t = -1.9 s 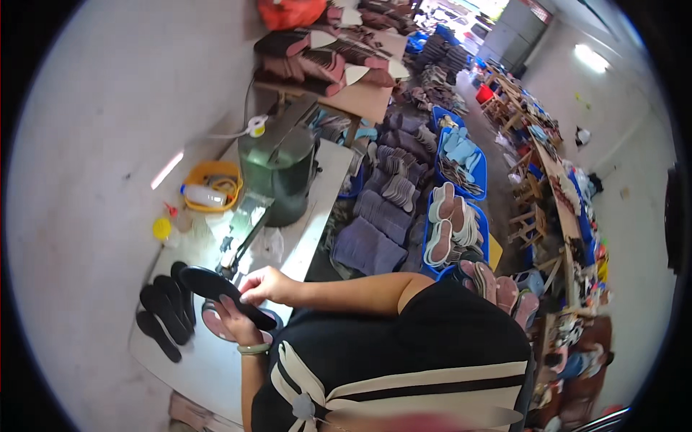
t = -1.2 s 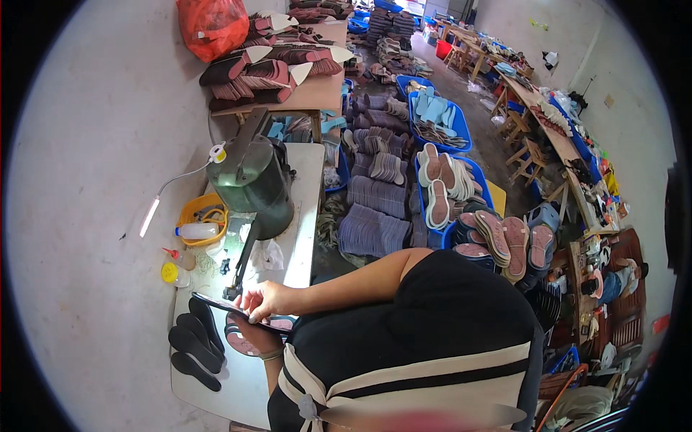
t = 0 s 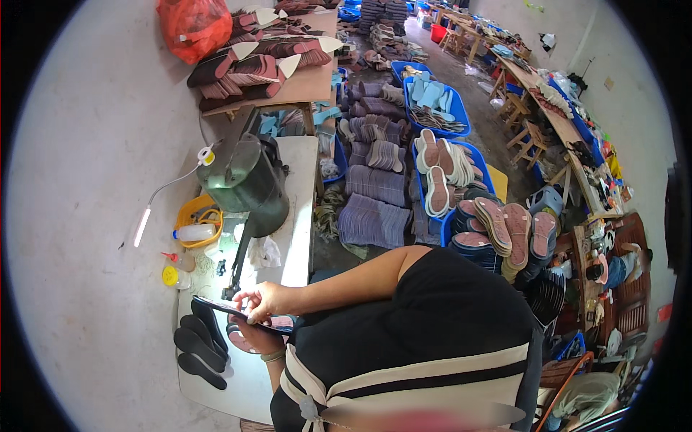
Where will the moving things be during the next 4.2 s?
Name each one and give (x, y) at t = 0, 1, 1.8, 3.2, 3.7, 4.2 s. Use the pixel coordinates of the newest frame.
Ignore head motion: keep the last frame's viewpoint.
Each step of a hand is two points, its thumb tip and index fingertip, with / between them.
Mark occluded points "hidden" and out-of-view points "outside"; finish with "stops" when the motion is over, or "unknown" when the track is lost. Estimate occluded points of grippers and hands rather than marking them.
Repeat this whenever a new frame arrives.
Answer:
pink insole with black covering: (240, 313) (251, 315) (230, 320) (234, 325) (240, 329) (245, 330)
left hand: (228, 318)/(240, 298) (250, 322)/(258, 310) (226, 317)/(228, 310) (232, 322)/(228, 321) (230, 327)/(231, 319) (234, 328)/(234, 319)
right hand: (251, 322)/(235, 307) (270, 331)/(273, 327) (247, 313)/(249, 314) (248, 317)/(231, 305) (252, 317)/(235, 304) (254, 316)/(242, 310)

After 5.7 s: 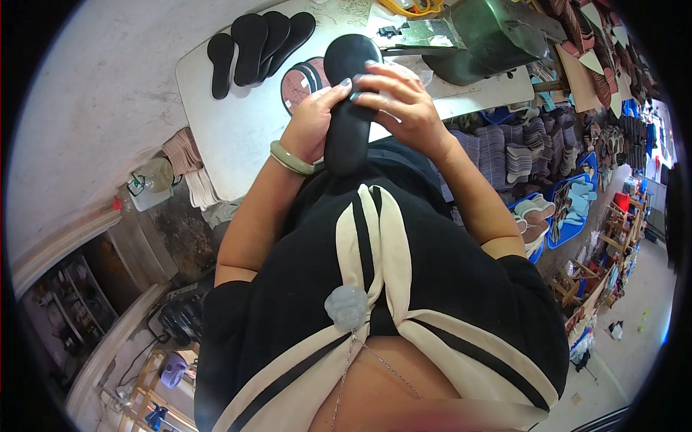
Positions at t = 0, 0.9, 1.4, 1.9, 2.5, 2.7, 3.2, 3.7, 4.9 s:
pink insole with black covering: (350, 105) (342, 94) (342, 90) (334, 83) (341, 83) (349, 86) (350, 87) (352, 89) (375, 69)
left hand: (342, 78)/(360, 86) (326, 63)/(341, 57) (331, 56)/(348, 64) (321, 53)/(337, 48) (326, 49)/(342, 44) (331, 51)/(351, 49) (326, 42)/(352, 53) (330, 48)/(363, 48) (365, 38)/(353, 38)
right hand: (374, 113)/(360, 98) (356, 79)/(353, 69) (347, 62)/(352, 62) (351, 75)/(350, 77) (357, 76)/(360, 62) (353, 106)/(366, 72) (359, 114)/(369, 82) (369, 66)/(348, 72) (387, 91)/(382, 86)

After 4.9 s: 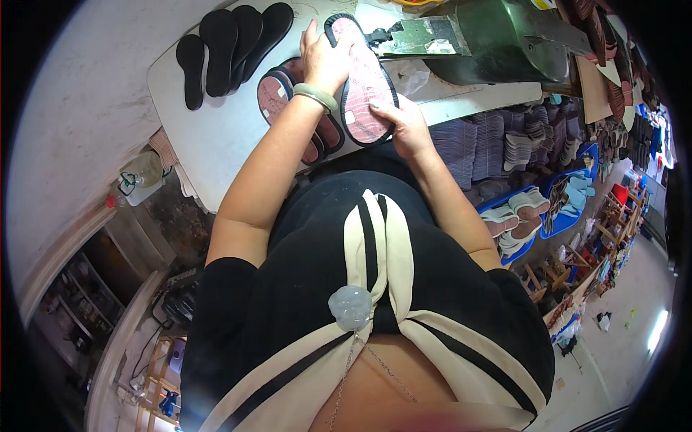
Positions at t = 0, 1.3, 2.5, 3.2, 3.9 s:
pink insole with black covering: (360, 81) (268, 113) (219, 40) stops
pink insole with black covering: (283, 111) (283, 111) (301, 106) (341, 63) (344, 38)
left hand: (350, 36)/(338, 32) (217, 102)/(268, 70) (278, 105)/(264, 101) (337, 57)/(327, 48) (368, 54)/(365, 32)
right hand: (374, 105)/(368, 96) (311, 139)/(306, 108) (309, 114)/(303, 108) (355, 94)/(361, 55) (363, 67)/(348, 79)

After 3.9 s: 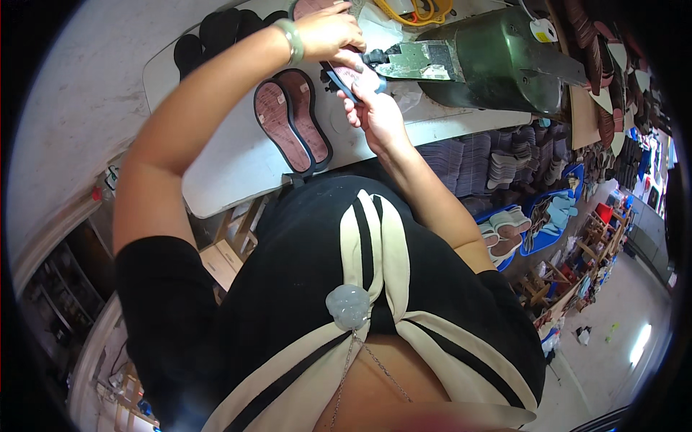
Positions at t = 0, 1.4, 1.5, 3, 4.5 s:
pink insole with black covering: (341, 54) (358, 114) (359, 113) (315, 68) (257, 46)
left hand: (363, 73)/(362, 50) (355, 63)/(333, 56) (356, 61)/(333, 55) (337, 65)/(341, 46) (280, 122)/(245, 118)
right hand: (357, 85)/(341, 96) (366, 154)/(348, 148) (362, 158)/(344, 154) (352, 81)/(340, 95) (267, 94)/(277, 71)

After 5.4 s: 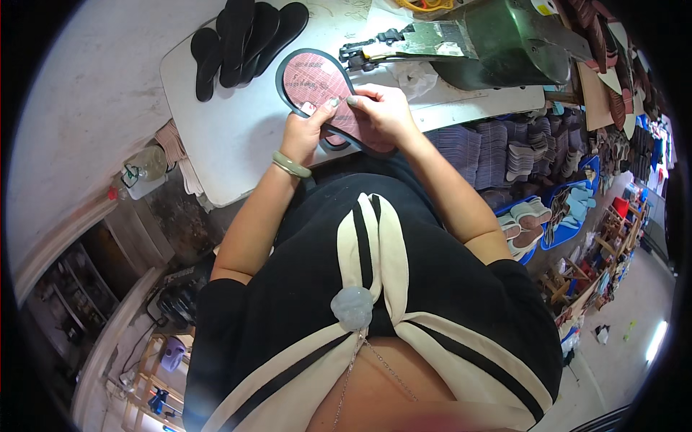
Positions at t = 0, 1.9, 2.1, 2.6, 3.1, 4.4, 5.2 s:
pink insole with black covering: (335, 102) (324, 92) (346, 102) (378, 76) (362, 55) (356, 89) (370, 59)
left hand: (329, 105)/(333, 98) (367, 45)/(365, 31) (365, 45)/(357, 36) (364, 27)/(341, 22) (332, 6)/(318, 7) (362, 55)/(342, 42) (355, 29)/(327, 29)
right hand: (349, 102)/(346, 94) (376, 55)/(363, 69) (381, 57)/(373, 72) (387, 129)/(373, 128) (376, 92)/(364, 95) (383, 60)/(372, 72) (389, 81)/(377, 76)

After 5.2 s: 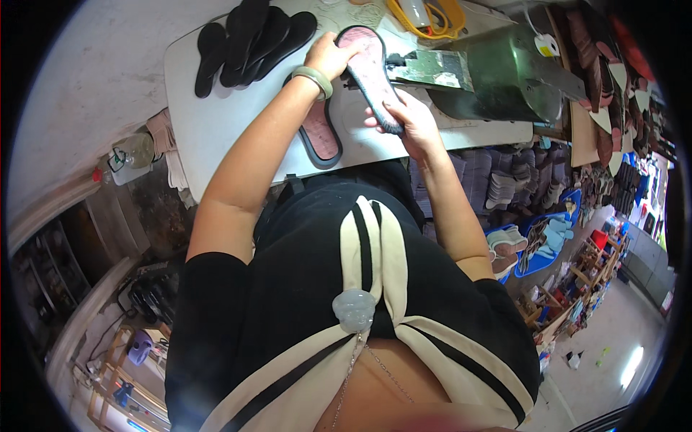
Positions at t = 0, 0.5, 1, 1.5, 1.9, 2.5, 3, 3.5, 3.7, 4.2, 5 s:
pink insole with black covering: (371, 78) (259, 39) stops
pink insole with black covering: (318, 125) (309, 116) (311, 118) (312, 123) (330, 98) (376, 59) (364, 48) (333, 80) (339, 100) (386, 97) (363, 56)
left hand: (362, 46)/(335, 43) (304, 110)/(294, 111) (303, 123)/(303, 128) (311, 124)/(320, 113) (337, 94)/(344, 90) (367, 48)/(358, 56) (373, 67)/(378, 54) (370, 65)/(373, 51) (373, 66)/(375, 50) (372, 49)/(353, 36) (371, 60)/(380, 32)
right hand: (387, 103)/(377, 96) (300, 105)/(303, 87) (321, 139)/(319, 113) (336, 124)/(328, 113) (333, 133)/(357, 87) (393, 106)/(370, 111) (371, 77)/(359, 86) (388, 84)/(379, 98) (389, 105)/(377, 116) (371, 149)/(358, 146) (371, 92)/(361, 99)

